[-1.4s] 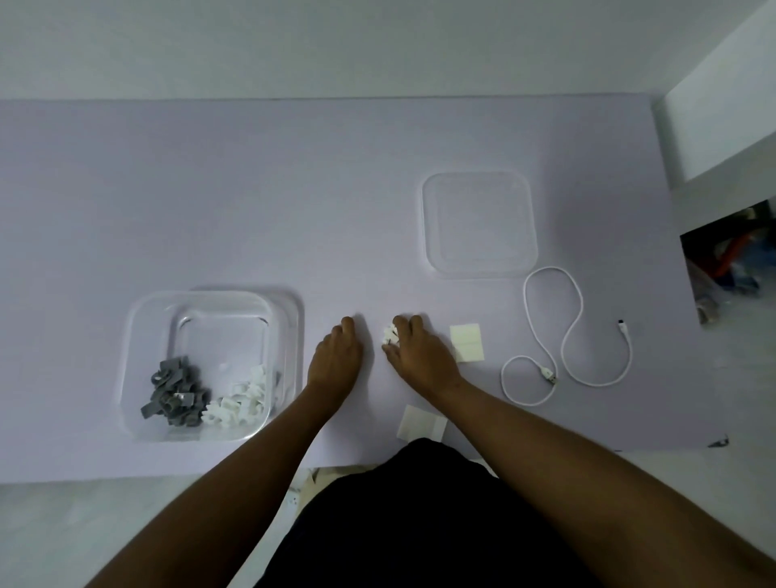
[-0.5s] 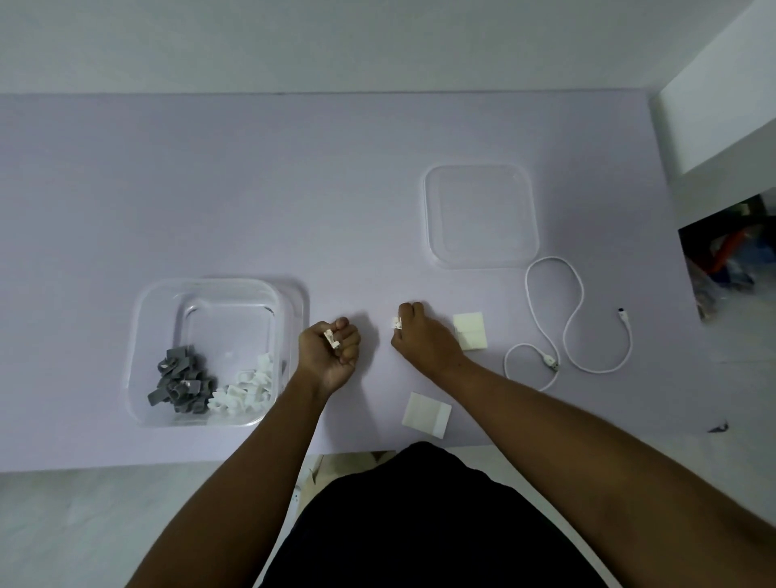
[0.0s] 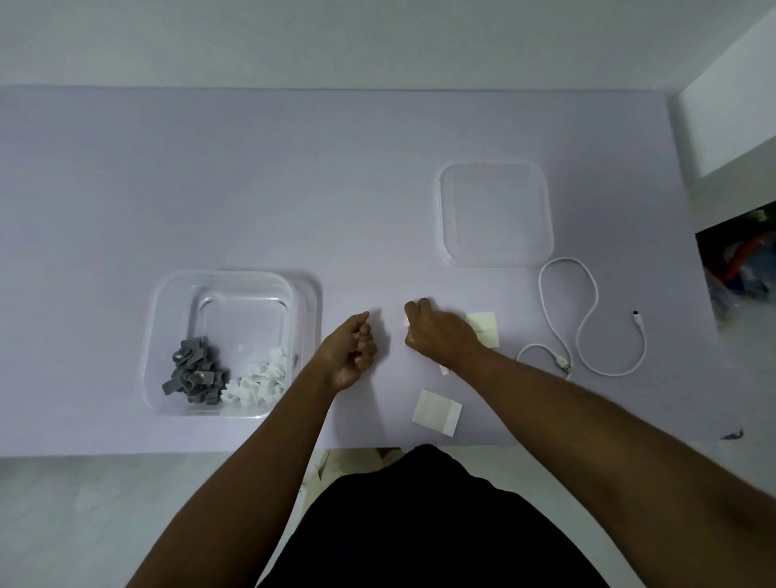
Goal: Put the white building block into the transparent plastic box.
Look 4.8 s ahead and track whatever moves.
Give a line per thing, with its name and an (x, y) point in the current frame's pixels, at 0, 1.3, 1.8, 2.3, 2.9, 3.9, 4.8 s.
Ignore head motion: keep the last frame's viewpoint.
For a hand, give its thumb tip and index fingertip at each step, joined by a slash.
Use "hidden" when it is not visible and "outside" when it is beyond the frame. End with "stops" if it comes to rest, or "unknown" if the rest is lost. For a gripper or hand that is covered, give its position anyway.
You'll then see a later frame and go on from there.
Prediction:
bunch of small white building blocks: hidden (480, 357) (489, 371) (487, 373) (485, 375) (509, 354) (321, 303)
left hand: (367, 315)/(360, 333) (396, 321)/(382, 311) (394, 317)/(380, 314) (392, 318)/(373, 315) (392, 327)/(403, 329) (430, 351)/(414, 323) (215, 319)/(201, 315)
right hand: (428, 326)/(427, 323) (468, 330)/(484, 350) (473, 334)/(479, 356) (444, 380)/(443, 351) (482, 349)/(474, 363) (490, 334)/(490, 337) (288, 271)/(284, 286)

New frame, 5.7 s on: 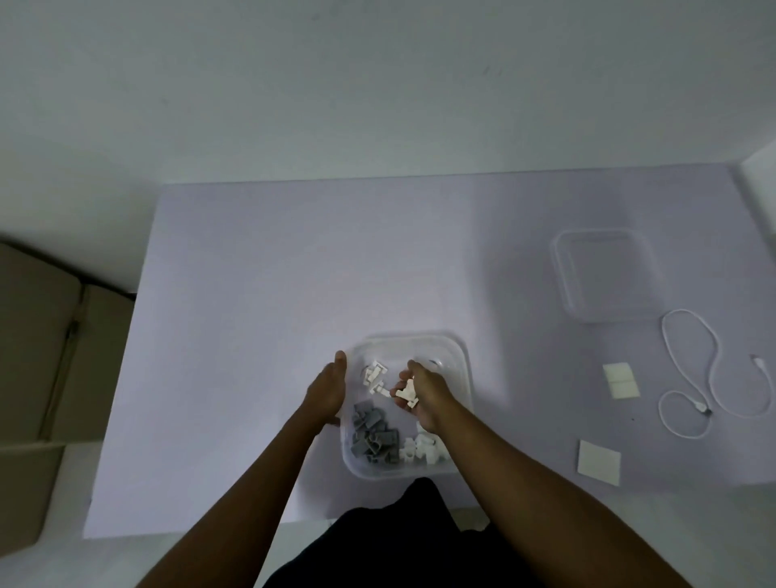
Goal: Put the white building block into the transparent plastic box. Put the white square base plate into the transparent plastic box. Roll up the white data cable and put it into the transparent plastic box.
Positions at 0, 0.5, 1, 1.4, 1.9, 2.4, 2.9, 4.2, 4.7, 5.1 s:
bunch of small white building blocks: (407, 392) (454, 363) stops
cream-white square base plate: (621, 381) (621, 381) (621, 381) (621, 381) (621, 381) (629, 385) (552, 336) (498, 369) stops
white square base plate: (599, 463) (599, 463) (597, 458) (596, 454) (628, 465) (672, 421) (620, 366) hidden (538, 369) (538, 369)
white data cable: (711, 373) (711, 373) (711, 373) (711, 373) (711, 373) (711, 373) (711, 373) (708, 372) (738, 372) outside
left hand: (343, 350)/(347, 364) (366, 342)/(383, 357) (438, 336)/(441, 354) (542, 334)/(518, 310) (639, 391)/(622, 357) (631, 393)/(614, 377) (543, 333)/(535, 350) (598, 347)/(588, 351) (663, 377)/(649, 342) outside
right hand: (407, 364)/(400, 378) (414, 342)/(399, 355) (601, 385)/(593, 380) (589, 473)/(596, 440) (631, 449)/(635, 450) (675, 411)/(678, 412) (623, 360)/(618, 359) (694, 407)/(687, 387) (703, 379)/(718, 393) outside

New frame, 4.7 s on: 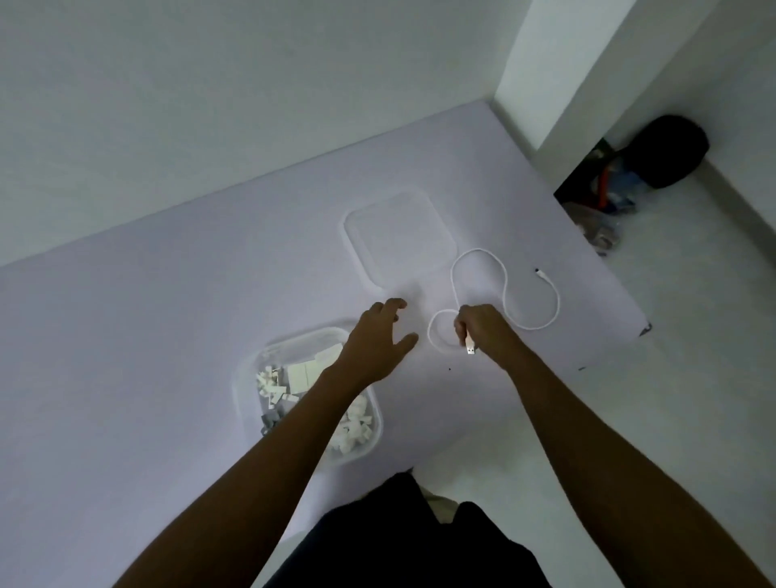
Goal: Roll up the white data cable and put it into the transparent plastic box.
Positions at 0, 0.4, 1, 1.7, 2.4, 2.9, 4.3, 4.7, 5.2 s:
white data cable: (498, 298) (472, 199) (337, 23) outside outside outside outside (138, 43) (133, 26)
left hand: (418, 335)/(406, 304) (457, 262)/(453, 241) (263, 98)/(282, 158) unknown
right hand: (461, 320)/(468, 330) (497, 120)/(494, 154) unknown

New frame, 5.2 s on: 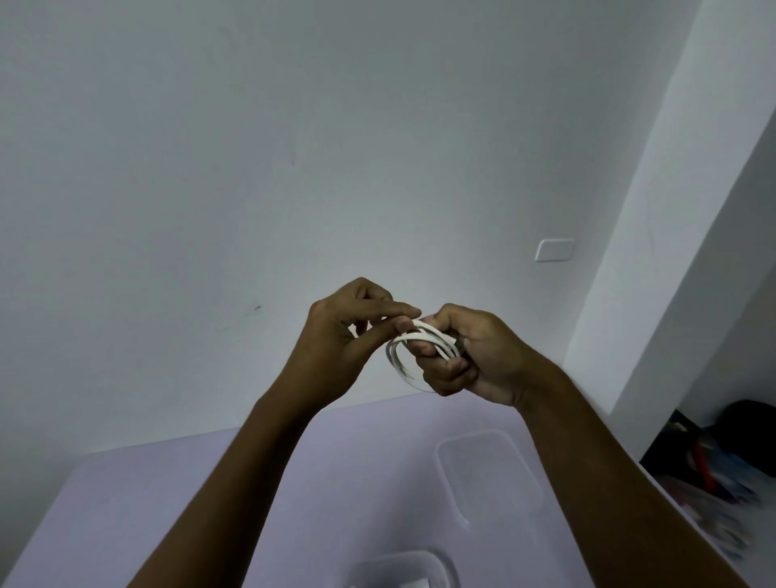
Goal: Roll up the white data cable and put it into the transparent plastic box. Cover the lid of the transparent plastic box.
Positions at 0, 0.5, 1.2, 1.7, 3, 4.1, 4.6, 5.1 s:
white data cable: (421, 350) (425, 348) (425, 335) (415, 367) outside hidden outside outside
transparent plastic lid: (489, 478) (489, 478) (489, 478) (489, 478) (489, 478) (502, 452) (443, 497) outside
left hand: (403, 317)/(413, 309) (403, 315)/(411, 310) (409, 337)/(415, 317) (419, 363)/(404, 362) outside (454, 467)/(443, 475) (391, 488)/(372, 489) outside
right hand: (426, 330)/(432, 354) (435, 327)/(437, 353) (439, 306)/(438, 334) (427, 338)/(424, 347) outside (523, 462)/(536, 452) (476, 500)/(484, 512) outside

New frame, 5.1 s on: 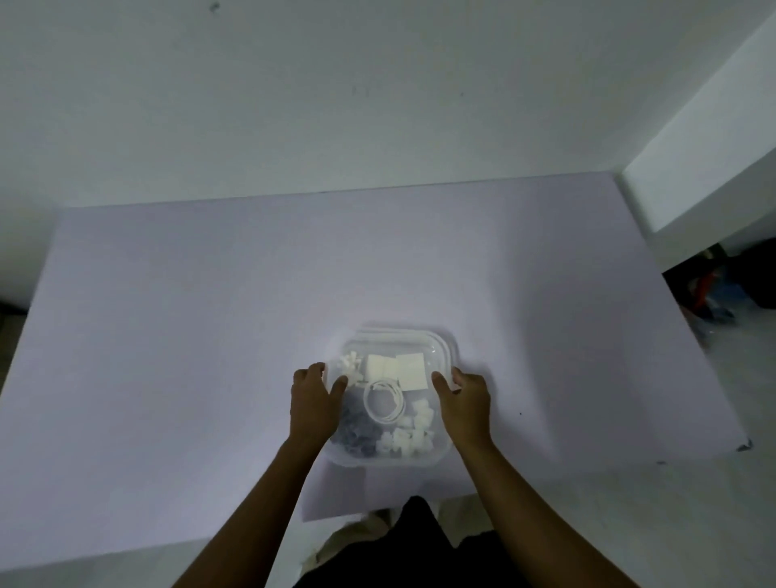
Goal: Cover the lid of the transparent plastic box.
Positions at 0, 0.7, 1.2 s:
transparent plastic lid: (388, 398) (410, 362) (492, 231)
transparent plastic box: (388, 401) (398, 380) (456, 272)
left hand: (345, 377)/(324, 367) (355, 364)/(334, 351) (406, 273)/(388, 269)
right hand: (437, 374)/(452, 373) (442, 361)/(446, 363) (487, 261)/(504, 265)

